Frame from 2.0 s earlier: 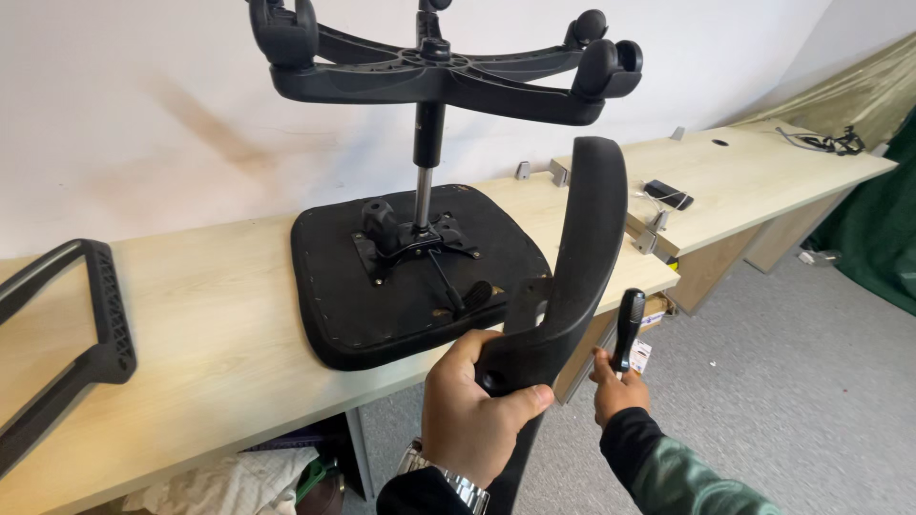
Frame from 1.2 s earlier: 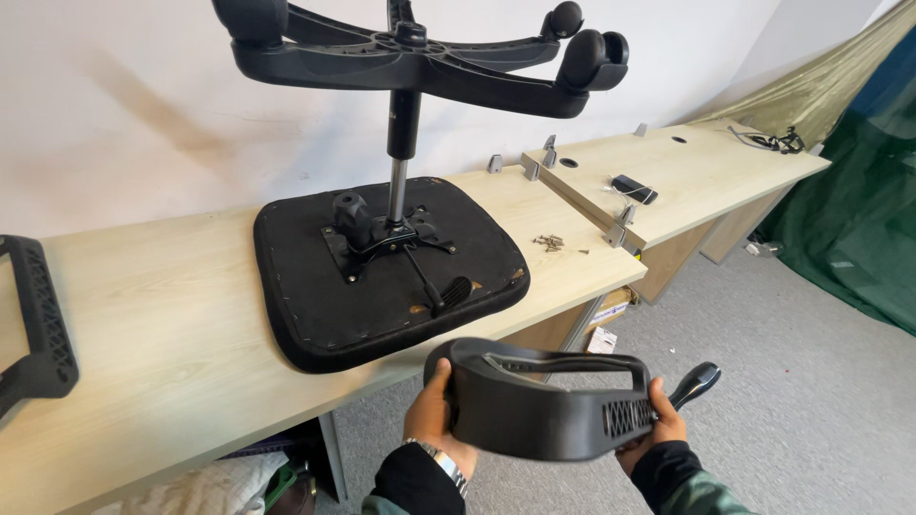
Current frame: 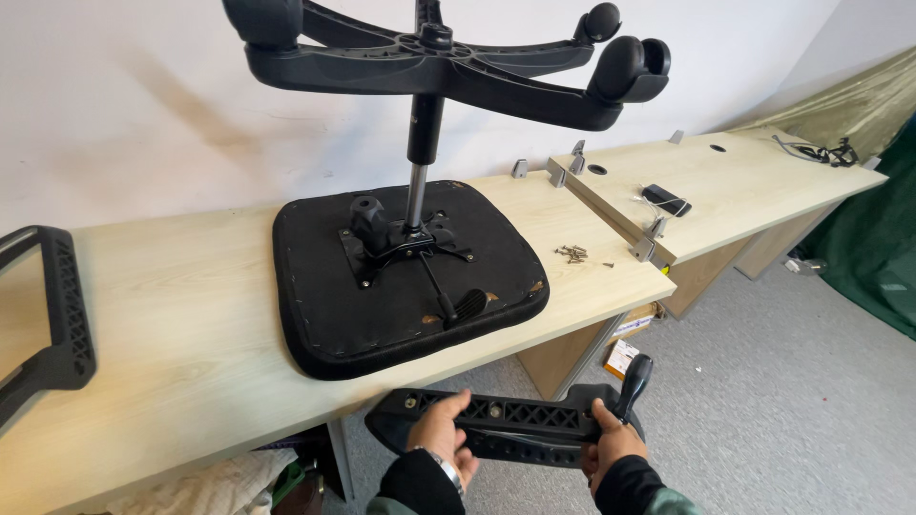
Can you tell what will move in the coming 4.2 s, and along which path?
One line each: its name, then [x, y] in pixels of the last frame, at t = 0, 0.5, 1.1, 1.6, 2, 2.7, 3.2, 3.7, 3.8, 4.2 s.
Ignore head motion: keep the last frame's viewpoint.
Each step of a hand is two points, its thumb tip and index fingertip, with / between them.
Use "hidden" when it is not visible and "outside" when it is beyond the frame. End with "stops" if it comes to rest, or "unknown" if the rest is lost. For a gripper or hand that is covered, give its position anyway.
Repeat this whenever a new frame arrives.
black plastic chair armrest: [504, 419] [476, 424] [467, 420] [470, 424] [500, 422] [529, 405] [534, 389] [516, 385] [513, 380] [497, 365]
black-handled screwdriver: [633, 389] [631, 404] [573, 386] [557, 391] [585, 390] [603, 382] [613, 367] [594, 369] [590, 365] [569, 352]
left hand: [463, 390]/[449, 417] [511, 422]/[488, 429] [510, 445]/[483, 422] [474, 467]/[476, 455] [475, 439]/[486, 431] [505, 384]/[490, 390] [445, 326]/[439, 327] [446, 327]/[434, 329] [448, 329]/[435, 331] [457, 337]/[433, 334]
right hand: [598, 401]/[599, 423] [602, 427]/[596, 448] [564, 418]/[586, 444] [545, 426]/[561, 454] [567, 408]/[559, 429] [571, 378]/[558, 392] [579, 363]/[569, 376] [560, 363]/[549, 375] [555, 355]/[544, 367] [540, 341]/[530, 357]

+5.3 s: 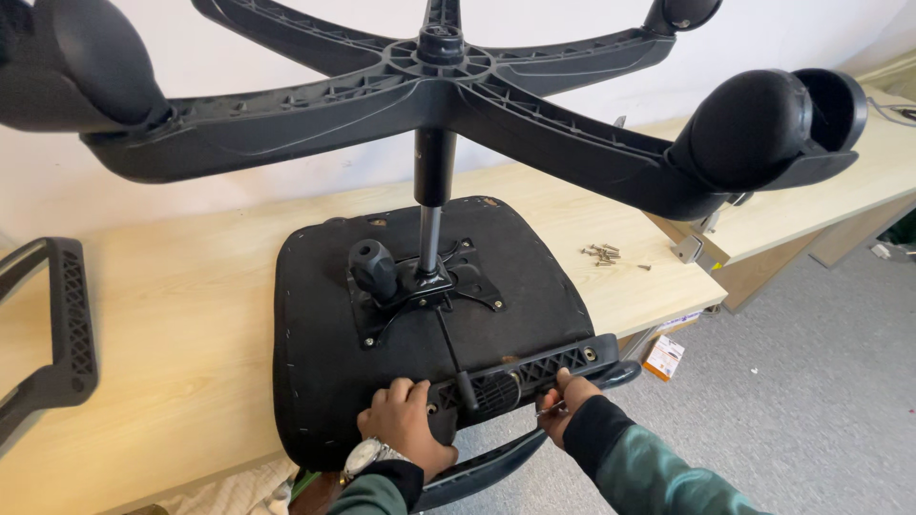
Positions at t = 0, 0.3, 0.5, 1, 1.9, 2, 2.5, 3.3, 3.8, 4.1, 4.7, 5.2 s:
black plastic chair armrest: [518, 391] [514, 390] [514, 391] [514, 388] [512, 381] [513, 382] [485, 383] [483, 383] [489, 382] [493, 391] stops
black-handled screwdriver: [613, 378] [570, 343] [561, 343] [611, 337] [602, 330] [602, 332] [573, 316] [556, 270] [561, 257] [585, 274] [599, 307] [603, 322]
small metal screw: hidden hidden hidden hidden hidden hidden hidden hidden hidden [576, 321] [578, 352] [580, 362]
left hand: [449, 456]/[423, 385] [457, 458]/[420, 383] [456, 454]/[419, 383] [456, 451]/[419, 384] [456, 454]/[415, 377] [454, 452]/[415, 379] [421, 431]/[390, 379] [414, 432]/[384, 382] [428, 429]/[392, 385] [430, 448]/[392, 392] [435, 442]/[399, 392] [441, 434]/[394, 394]
right hand: [564, 370]/[557, 387] [557, 371]/[559, 390] [557, 374]/[574, 394] [578, 364]/[595, 381] [574, 362]/[593, 374] [573, 363]/[591, 376] [571, 341]/[589, 357] [584, 277]/[571, 267] [578, 281]/[576, 282] [577, 308]/[582, 316] [585, 341]/[596, 355] [592, 348]/[588, 365]

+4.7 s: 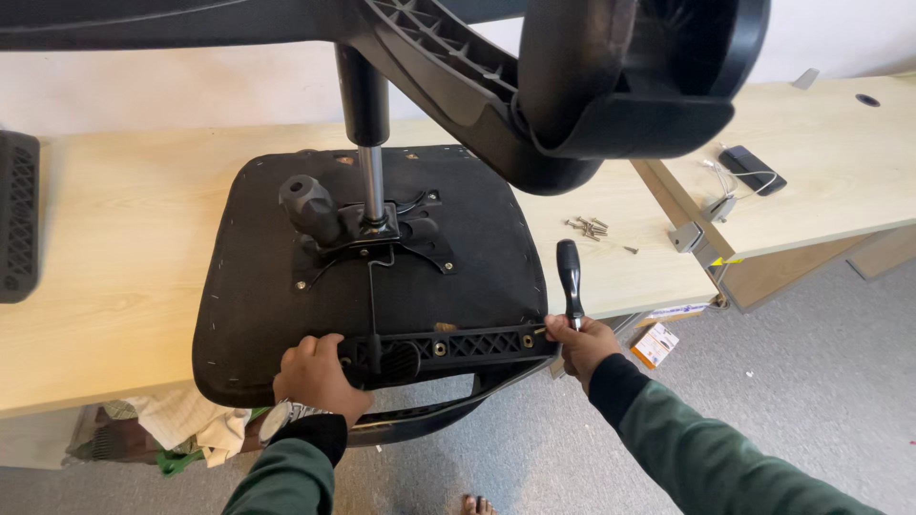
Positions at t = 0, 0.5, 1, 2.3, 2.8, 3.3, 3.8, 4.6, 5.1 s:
black-handled screwdriver: [571, 283] [573, 300] [576, 278] [518, 299] [518, 289] [516, 291] [522, 281] [576, 282] [581, 273]
left hand: [363, 397]/[336, 341] [372, 391]/[332, 343] [391, 386]/[343, 341] [375, 419]/[336, 349] [368, 411]/[340, 342] [369, 414]/[342, 345] [366, 411]/[340, 345] [367, 402]/[342, 346] [376, 394]/[345, 345]
right hand: [549, 317]/[558, 334] [556, 325]/[550, 343] [557, 305]/[554, 318] [522, 335]/[548, 341] [521, 322]/[546, 329] [520, 326]/[547, 329] [536, 319]/[542, 322] [567, 315]/[565, 324] [568, 305]/[569, 316]

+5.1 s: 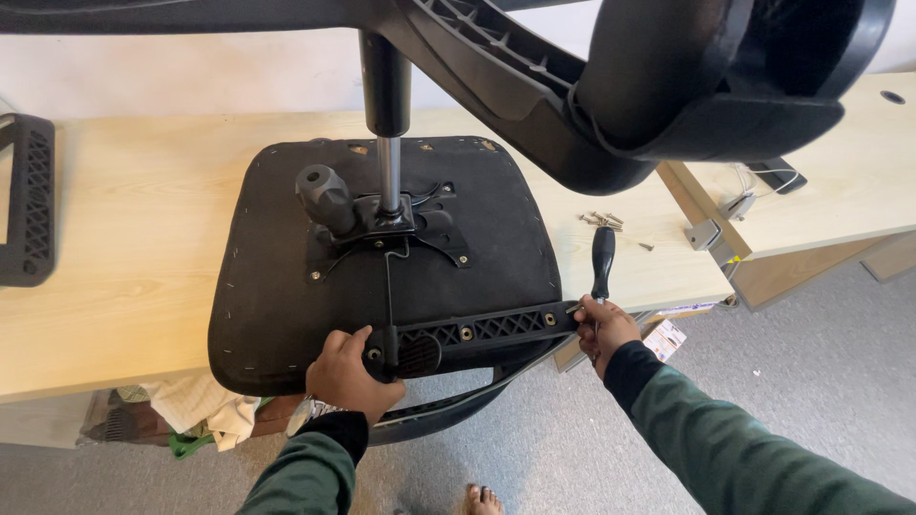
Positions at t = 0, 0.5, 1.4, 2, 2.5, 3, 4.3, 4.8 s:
black-handled screwdriver: [603, 265] [602, 256] [557, 262] [538, 274] [545, 276] stops
small metal screw: [572, 309] [571, 302] [551, 316] hidden hidden hidden hidden hidden
right hand: [587, 297]/[589, 308] [587, 291]/[589, 302] [559, 302]/[561, 313] [549, 315]/[553, 320] [548, 316]/[563, 325] stops

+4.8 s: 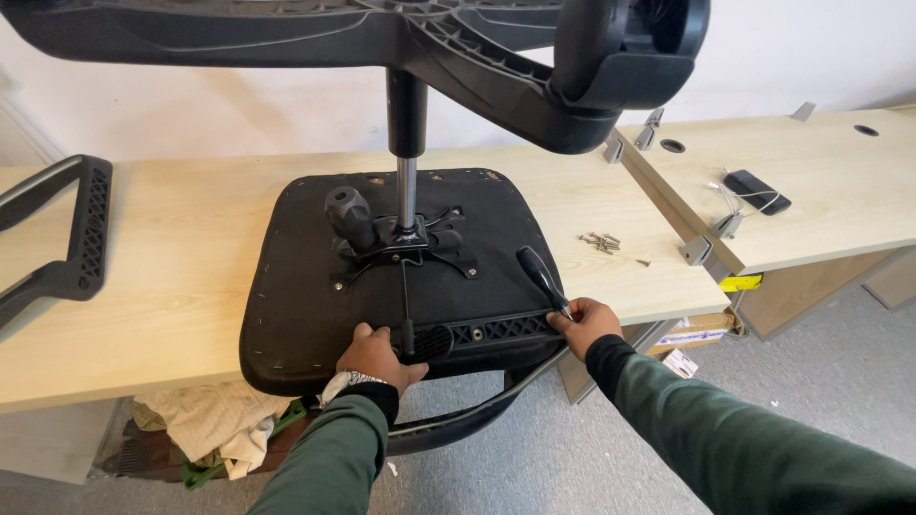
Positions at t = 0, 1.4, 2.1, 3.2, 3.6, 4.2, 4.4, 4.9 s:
black-handled screwdriver: [544, 282] hidden hidden [553, 299] stops
right hand: [548, 316]/[561, 321] [747, 118]/[757, 135] [726, 88]/[734, 110] [559, 328]/[568, 320] [546, 327]/[564, 335] [548, 323]/[565, 324] [550, 325]/[560, 320] [545, 325]/[564, 329]

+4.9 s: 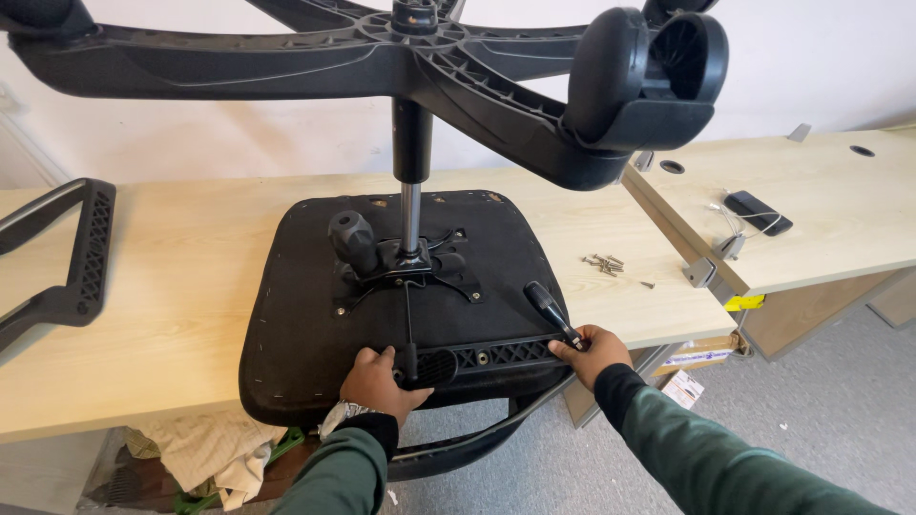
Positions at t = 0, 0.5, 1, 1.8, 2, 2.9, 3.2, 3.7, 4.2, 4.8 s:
black-handled screwdriver: [554, 316] [554, 315] [612, 305] [609, 311] [620, 288] [617, 298] [618, 302] [617, 309] [623, 299] [624, 305]
left hand: [427, 396]/[386, 350] [419, 427]/[382, 346] [413, 430]/[391, 349] [397, 421]/[384, 351] stops
right hand: [550, 348]/[570, 351] [554, 356]/[568, 344] [614, 330]/[595, 322] [595, 327]/[645, 251] [606, 306]/[663, 235] [602, 310]/[631, 259] [603, 312]/[636, 265] [599, 313]/[628, 276] [621, 299]/[647, 260] [618, 303]/[644, 256]

